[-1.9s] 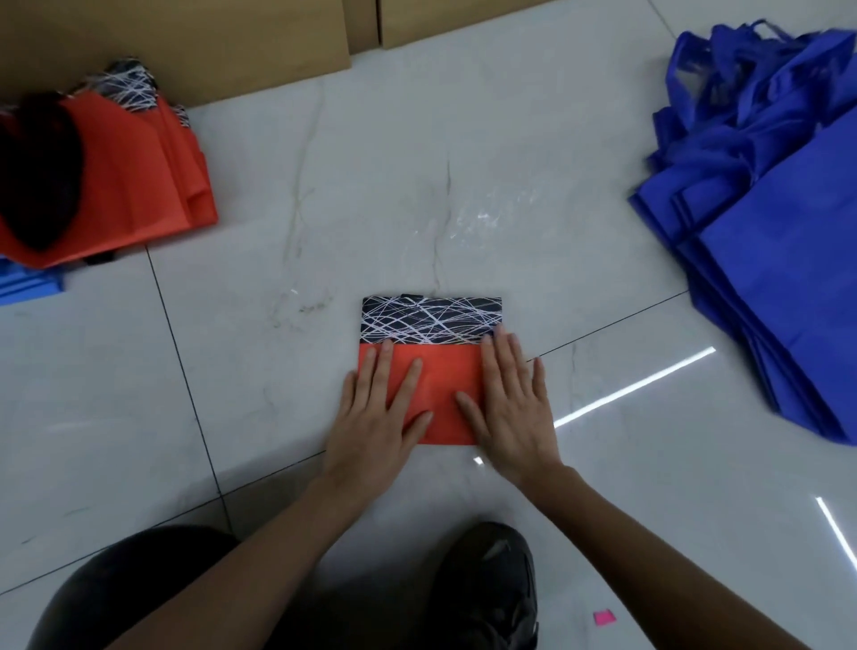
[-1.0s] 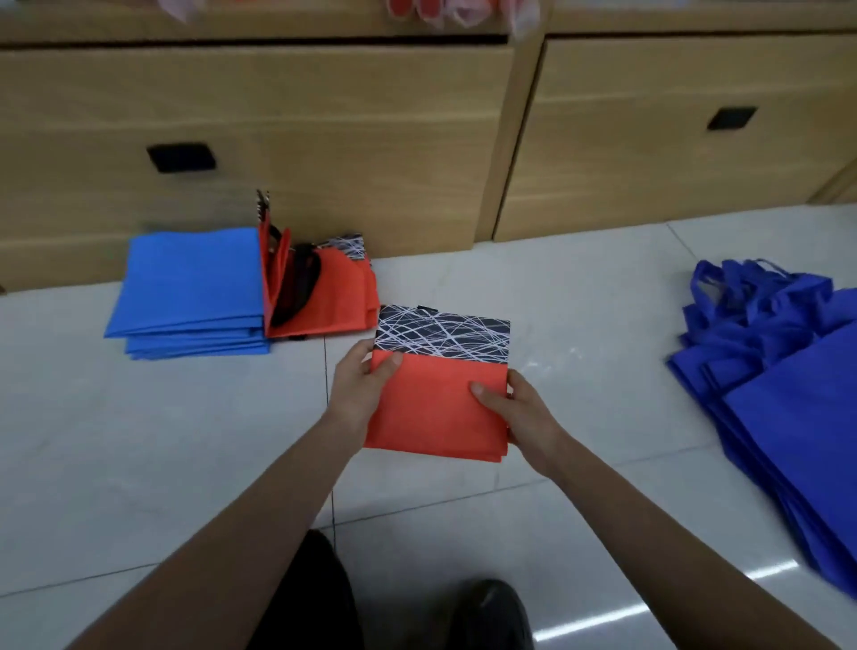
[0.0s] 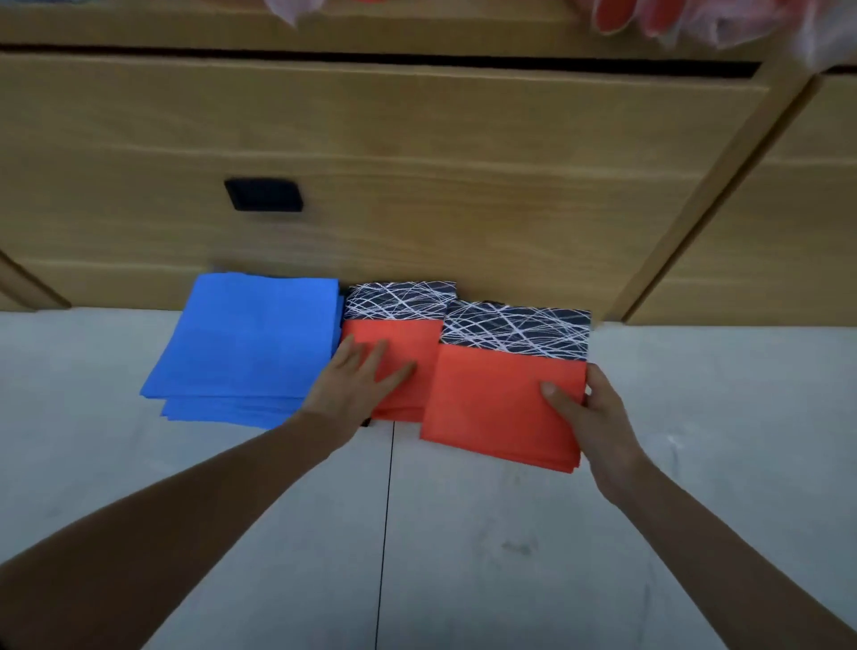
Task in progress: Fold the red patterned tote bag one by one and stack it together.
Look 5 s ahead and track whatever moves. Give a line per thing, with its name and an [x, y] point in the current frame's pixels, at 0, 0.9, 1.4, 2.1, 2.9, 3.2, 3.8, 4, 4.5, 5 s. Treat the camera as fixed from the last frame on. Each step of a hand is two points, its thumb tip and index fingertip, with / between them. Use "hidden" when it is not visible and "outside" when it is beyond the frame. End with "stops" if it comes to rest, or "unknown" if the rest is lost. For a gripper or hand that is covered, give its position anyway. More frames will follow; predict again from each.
red patterned tote bag: [509, 385] [401, 359] [409, 371] [405, 364] [410, 338] [412, 349] [402, 337] stops
left hand: [340, 436]/[385, 379] [368, 357]/[365, 326] [371, 365]/[365, 343] [384, 385]/[373, 330] [396, 387]/[396, 333] [394, 414]/[401, 360] [363, 434]/[356, 378] [327, 418]/[323, 392] [425, 535]/[437, 508] outside
right hand: [542, 380]/[552, 362] [396, 348]/[390, 314] [393, 358]/[391, 336] [396, 406]/[396, 355] [430, 353]/[437, 330] [439, 382]/[453, 348] [418, 376]/[421, 342] [415, 440]/[398, 418] [560, 579]/[541, 531] outside

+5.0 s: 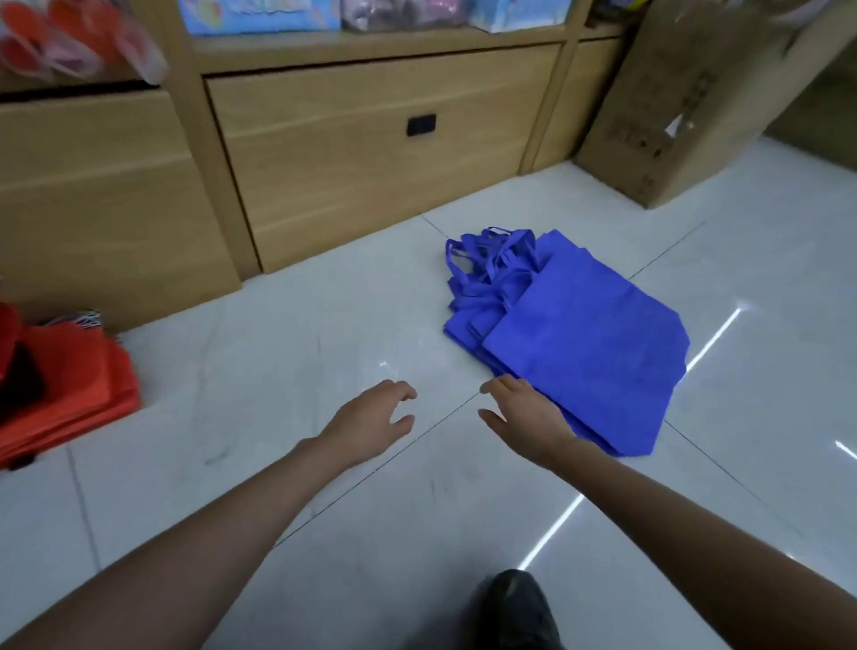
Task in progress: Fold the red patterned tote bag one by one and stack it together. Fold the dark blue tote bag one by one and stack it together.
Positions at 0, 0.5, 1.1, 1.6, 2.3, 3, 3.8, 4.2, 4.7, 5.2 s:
dark blue tote bag: [589, 342] [593, 342] [524, 399] [368, 441] [388, 428] [403, 394] [395, 387] [397, 400] [384, 412] [385, 411]
pile of dark blue tote bags: [569, 332] [572, 348] [519, 393] [405, 423] [408, 403] stops
left hand: [414, 410]/[417, 390] [430, 391]/[432, 385] [385, 406]/[383, 395] [255, 424]/[257, 420] [315, 545]/[324, 481] [320, 446]/[309, 444] [292, 370]/[286, 389] [329, 392]/[312, 363] [366, 414]/[351, 388] [368, 408]/[352, 389]
right hand: [479, 405]/[479, 382] [501, 387]/[531, 358] [430, 373]/[428, 378] [279, 407]/[301, 391] [435, 561]/[425, 487] [518, 458]/[502, 440] [502, 405]/[518, 421] [488, 401]/[503, 392] [409, 415]/[407, 390] [405, 347]/[429, 330]

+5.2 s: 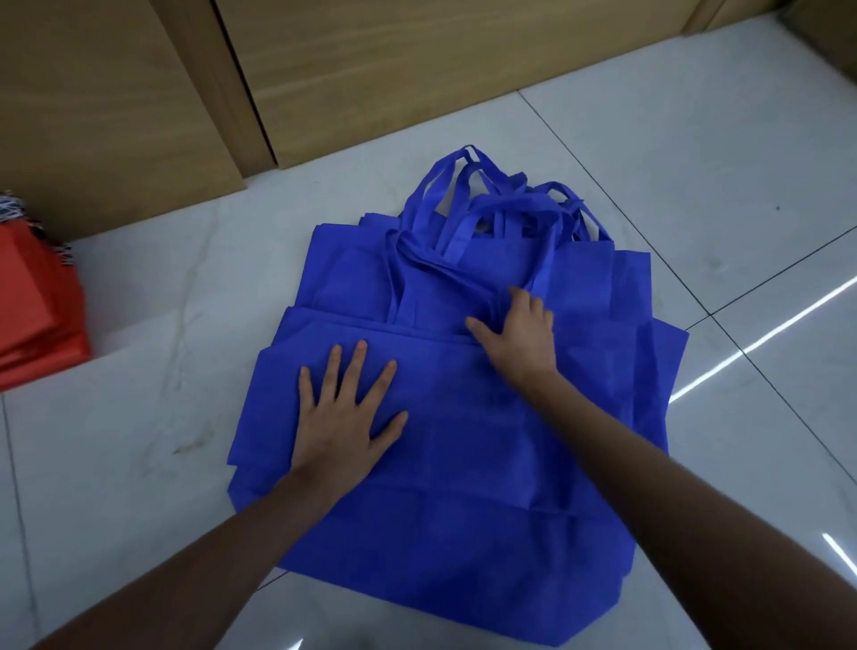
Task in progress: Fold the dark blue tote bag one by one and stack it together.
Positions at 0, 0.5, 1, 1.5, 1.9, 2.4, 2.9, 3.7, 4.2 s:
dark blue tote bag: [428, 409] [419, 421] [430, 421] [431, 401] [459, 374] [522, 380] [545, 405] [528, 407] [509, 403]
left hand: [404, 406]/[385, 365] [408, 420]/[383, 378] [328, 381]/[296, 334] [270, 382]/[270, 400] [308, 390]/[311, 372] [463, 371]/[448, 381] [474, 397]/[459, 405] [513, 419]/[494, 374] [487, 420]/[458, 387]
right hand: [471, 316]/[511, 290] [475, 256]/[469, 237] [417, 486]/[438, 447] [427, 457]/[444, 407] [473, 432]/[458, 433] [579, 442]/[564, 457] [584, 471]/[612, 439] [527, 392]/[524, 354] [530, 380]/[545, 357]

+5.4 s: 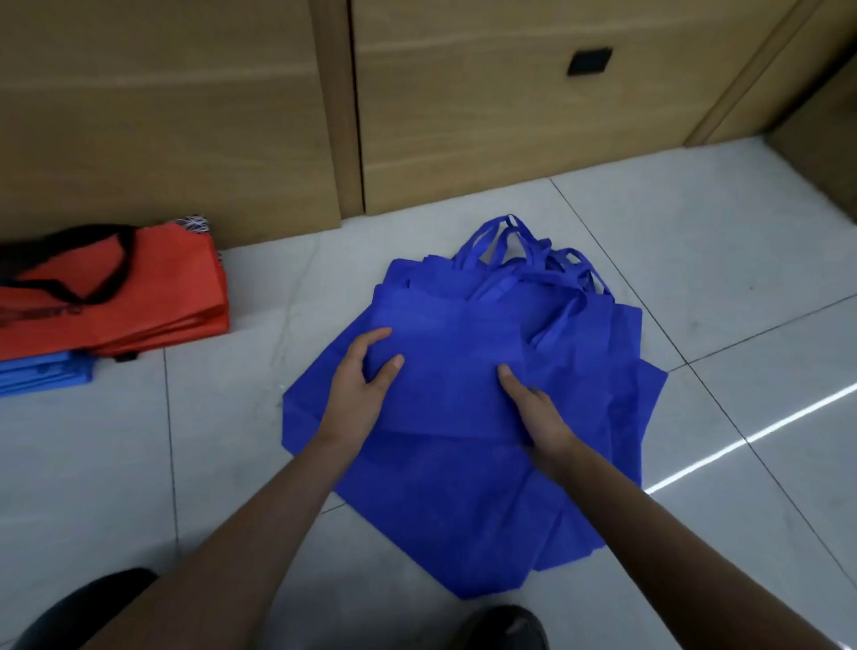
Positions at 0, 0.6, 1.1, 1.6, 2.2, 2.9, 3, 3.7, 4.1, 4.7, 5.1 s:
dark blue tote bag: [446, 369] [323, 271] [291, 279] [287, 274] stops
dark blue tote bag: [449, 462] [449, 462] [449, 462] [449, 462] [461, 422] [455, 410] [449, 405] [472, 380] [456, 356] [442, 398] [428, 400]
left hand: [399, 353]/[394, 328] [268, 311]/[247, 288] [288, 322]/[278, 298] [288, 324]/[275, 292] [338, 392]/[316, 360] [324, 395]/[323, 399] [310, 382]/[318, 391] [357, 372]/[352, 339] [323, 339]/[322, 341] [334, 381]/[299, 362] [400, 390]/[396, 353]
right hand: [495, 364]/[495, 383] [357, 261]/[363, 259] [321, 266]/[343, 242] [313, 292]/[313, 264] [416, 430]/[413, 405] [474, 568]/[476, 498] [513, 560]/[507, 510] [594, 447]/[592, 455] [593, 449]/[594, 443] [561, 440]/[562, 466] [452, 416]/[461, 389]

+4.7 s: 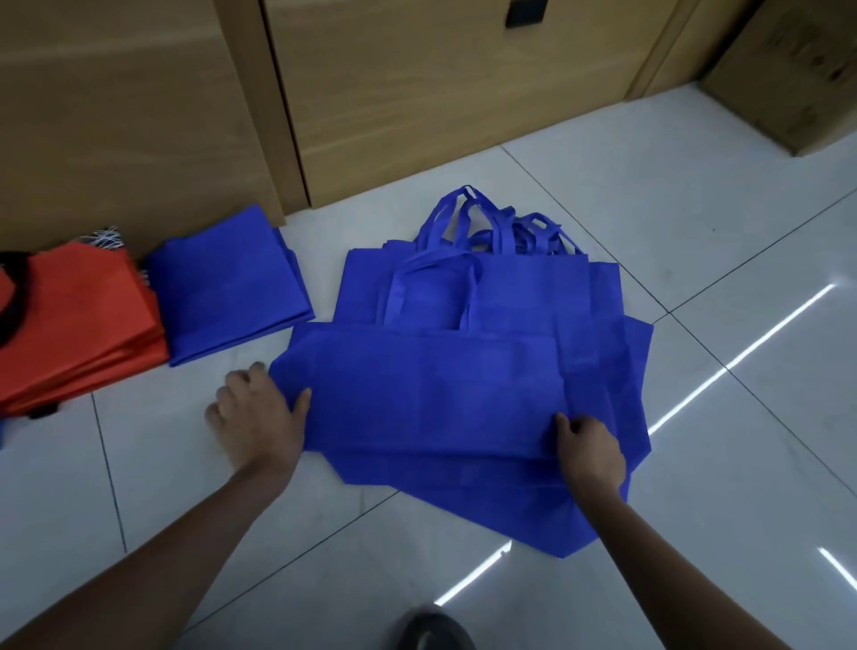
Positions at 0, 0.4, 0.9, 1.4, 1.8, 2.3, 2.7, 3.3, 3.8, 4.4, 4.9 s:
dark blue tote bag: [428, 391] [413, 395] [408, 397] [406, 389] [422, 384] [426, 377] [421, 403] [445, 359] [459, 338] [422, 424] [418, 424]
left hand: [304, 394]/[259, 380] [381, 391]/[370, 351] [382, 399]/[370, 371] [383, 394]/[371, 359] [376, 382]/[369, 351] [349, 340]/[336, 313] [388, 389]/[370, 395] [366, 377]/[379, 338] [413, 327]/[388, 345] [404, 384]/[382, 372] [410, 406]/[384, 371]
right hand: [563, 413]/[567, 441] [444, 409]/[448, 378] [443, 284]/[472, 283] [443, 283]/[442, 243] [423, 452]/[430, 413] [441, 421]/[425, 397] [472, 454]/[442, 401] [464, 413]/[459, 395] [500, 360]/[505, 385] [461, 362]/[472, 328] [436, 397]/[439, 369]

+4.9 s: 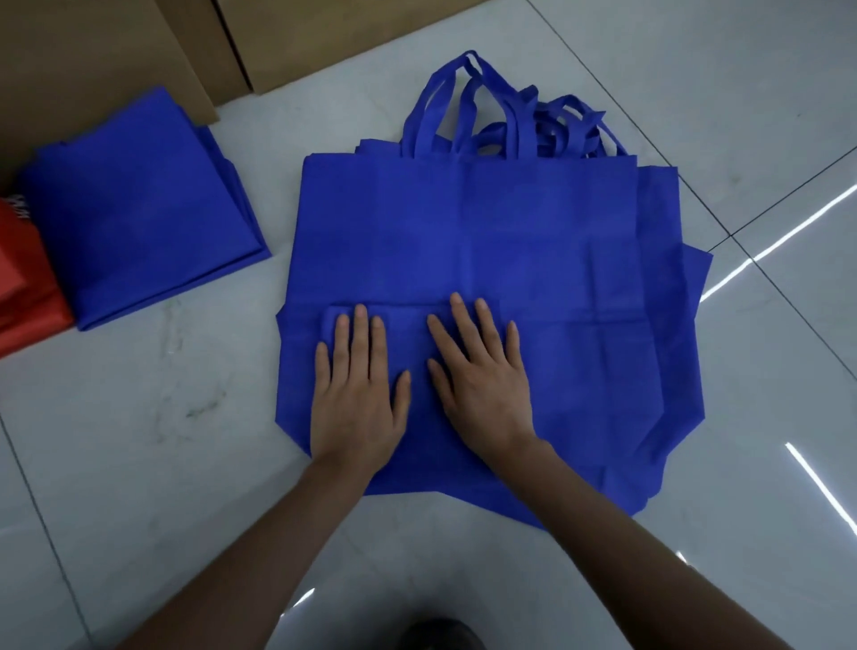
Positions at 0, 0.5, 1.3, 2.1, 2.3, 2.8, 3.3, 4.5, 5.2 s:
dark blue tote bag: [412, 395] [411, 393] [368, 392] [147, 187] [148, 200] [131, 194] stops
dark blue tote bag: [469, 295] [469, 295] [469, 295] [469, 295] [469, 295] [469, 295] [469, 295] [487, 322] [455, 333]
left hand: [401, 372]/[367, 325] [392, 393]/[371, 345] [266, 400]/[272, 374] [22, 261]/outside [57, 277]/outside [56, 279]/outside [340, 446]/[334, 382] [276, 429]/[287, 453] [284, 394]/[250, 376]
right hand: [435, 360]/[438, 321] [434, 388]/[443, 346] [448, 370]/[481, 352] [198, 150]/[217, 141] [194, 176]/[206, 121] [128, 238]/[139, 199] [376, 433]/[395, 368] [697, 427]/[675, 421] [614, 360]/[618, 371]

